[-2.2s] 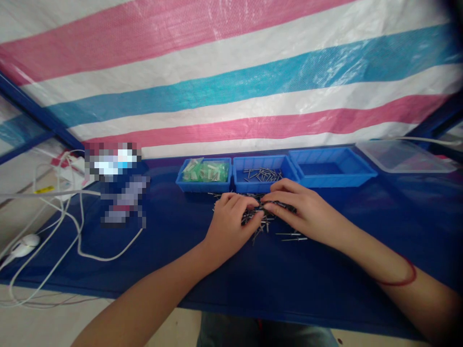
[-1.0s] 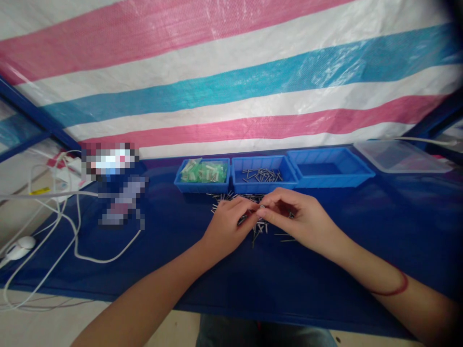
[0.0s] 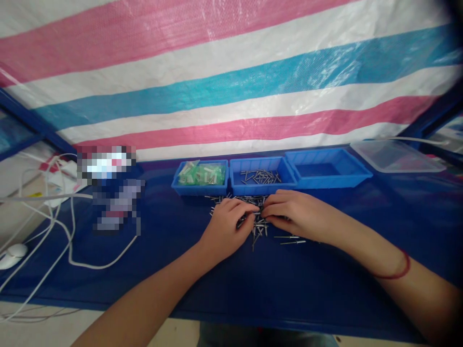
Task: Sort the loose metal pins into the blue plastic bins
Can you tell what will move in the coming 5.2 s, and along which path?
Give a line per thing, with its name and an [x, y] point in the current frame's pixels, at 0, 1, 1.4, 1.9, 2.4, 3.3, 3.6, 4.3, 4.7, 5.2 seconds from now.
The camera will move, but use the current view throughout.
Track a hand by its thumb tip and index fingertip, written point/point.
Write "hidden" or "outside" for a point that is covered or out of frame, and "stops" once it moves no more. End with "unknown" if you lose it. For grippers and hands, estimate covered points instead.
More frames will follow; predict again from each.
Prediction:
thin metal pin: hidden hidden hidden [258, 203] [255, 206] [267, 172] hidden hidden hidden hidden
left hand: [253, 216]/[260, 213] [252, 217]/[258, 217] [252, 217]/[257, 216] [261, 222]/[257, 207] [256, 214]/[254, 209] [253, 213]/[256, 200] [251, 212]/[253, 192] [250, 213]/[258, 203] [251, 213]/[258, 205] [251, 214]/[258, 208]
right hand: [267, 219]/[262, 224] [260, 220]/[258, 224] [261, 217]/[255, 222] [264, 203]/[262, 203] [256, 200]/[257, 203] [271, 178]/[271, 176] [285, 189]/[286, 190] [288, 209]/[288, 214] [264, 213]/[260, 215] [256, 219]/[258, 223]

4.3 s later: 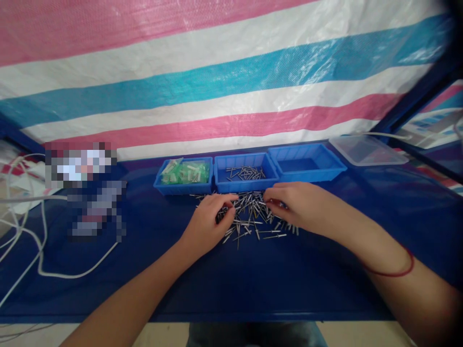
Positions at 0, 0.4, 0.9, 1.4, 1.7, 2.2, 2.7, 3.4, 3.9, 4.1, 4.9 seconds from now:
thin metal pin: hidden hidden hidden [235, 211] [236, 211] [237, 207] [236, 207] [249, 175] hidden hidden hidden
left hand: [233, 210]/[240, 200] [233, 211]/[240, 203] [233, 212]/[240, 205] [241, 218]/[243, 211] [239, 216]/[236, 217] [235, 211]/[234, 210] [235, 212]/[236, 209] [238, 213]/[238, 197] [236, 214]/[239, 200] [235, 215]/[240, 202] [229, 215]/[244, 211]
right hand: [269, 204]/[270, 210] [247, 210]/[243, 212] [238, 217]/[241, 220] [241, 212]/[238, 216] [237, 215]/[239, 216] [236, 207]/[240, 214] [235, 208]/[240, 218] [252, 177]/[254, 180] [255, 182]/[253, 182] [258, 186]/[258, 193] [262, 200]/[259, 205]

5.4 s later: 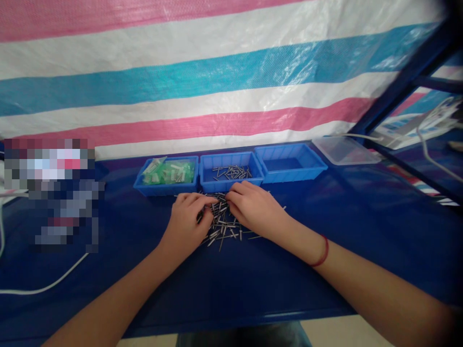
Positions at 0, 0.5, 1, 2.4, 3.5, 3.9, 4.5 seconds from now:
left hand: [209, 208]/[218, 203] [210, 205]/[215, 203] [213, 202]/[215, 198] [207, 201]/[210, 190] [212, 215]/[217, 212] [214, 219]/[219, 215] [215, 221]/[222, 216]
right hand: [228, 202]/[231, 205] [229, 197]/[233, 203] [221, 204]/[220, 207] [215, 202]/[221, 214] [226, 200]/[230, 205] [228, 200]/[230, 205] [230, 202]/[232, 208]

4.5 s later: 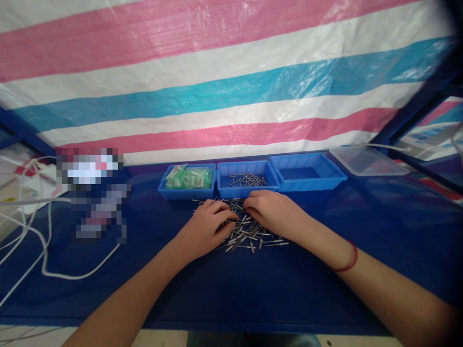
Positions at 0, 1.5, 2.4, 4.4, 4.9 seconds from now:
right hand: [247, 207]/[248, 213] [249, 209]/[252, 211] [246, 203]/[234, 202] [265, 209]/[265, 215] [262, 209]/[261, 214]

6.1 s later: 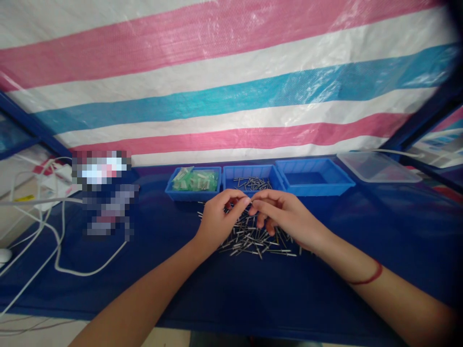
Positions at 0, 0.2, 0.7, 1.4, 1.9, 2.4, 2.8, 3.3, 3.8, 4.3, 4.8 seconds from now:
thin metal pin: [250, 202] [250, 200] [255, 181] hidden hidden hidden hidden hidden hidden hidden hidden
left hand: [247, 201]/[248, 201] [246, 201]/[247, 201] [240, 197]/[243, 193] [225, 199]/[230, 199] [231, 208]/[231, 211] [240, 212]/[238, 210] [249, 207]/[247, 209] [246, 205]/[248, 203] [236, 203]/[241, 200] [231, 208]/[232, 208] [232, 212]/[232, 214]
right hand: [252, 203]/[249, 205] [251, 202]/[250, 208] [257, 186]/[257, 188] [261, 208]/[257, 212] [243, 213]/[245, 217] [253, 212]/[254, 217] [250, 208]/[249, 210] [251, 204]/[250, 210] [256, 182]/[256, 179] [242, 217]/[240, 217] [241, 217]/[241, 219]

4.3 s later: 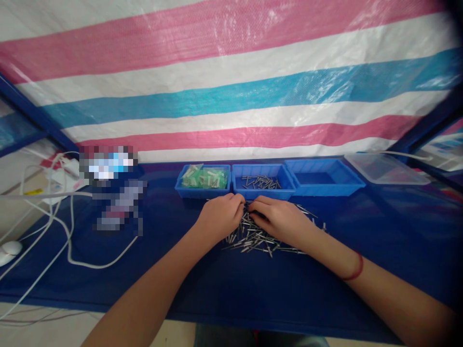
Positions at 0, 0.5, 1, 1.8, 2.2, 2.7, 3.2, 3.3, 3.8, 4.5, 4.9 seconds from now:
thin metal pin: hidden hidden [248, 215] [261, 205] [259, 200] [258, 199] hidden hidden hidden hidden hidden
left hand: [242, 206]/[242, 206] [243, 210]/[242, 211] [244, 212]/[242, 212] [258, 210]/[257, 209] [258, 204]/[257, 198] [259, 206]/[259, 194] [245, 205]/[250, 205] [241, 207]/[245, 206] [243, 210]/[245, 208] [241, 199]/[247, 190] [245, 197]/[249, 188]
right hand: [253, 214]/[251, 215] [251, 215]/[251, 217] [251, 217]/[254, 221] [265, 206]/[265, 209] [262, 200]/[258, 207] [263, 200]/[264, 201] [271, 191]/[266, 188] [267, 202]/[263, 205] [262, 207]/[261, 209] [262, 211]/[259, 210] [264, 212]/[263, 215]

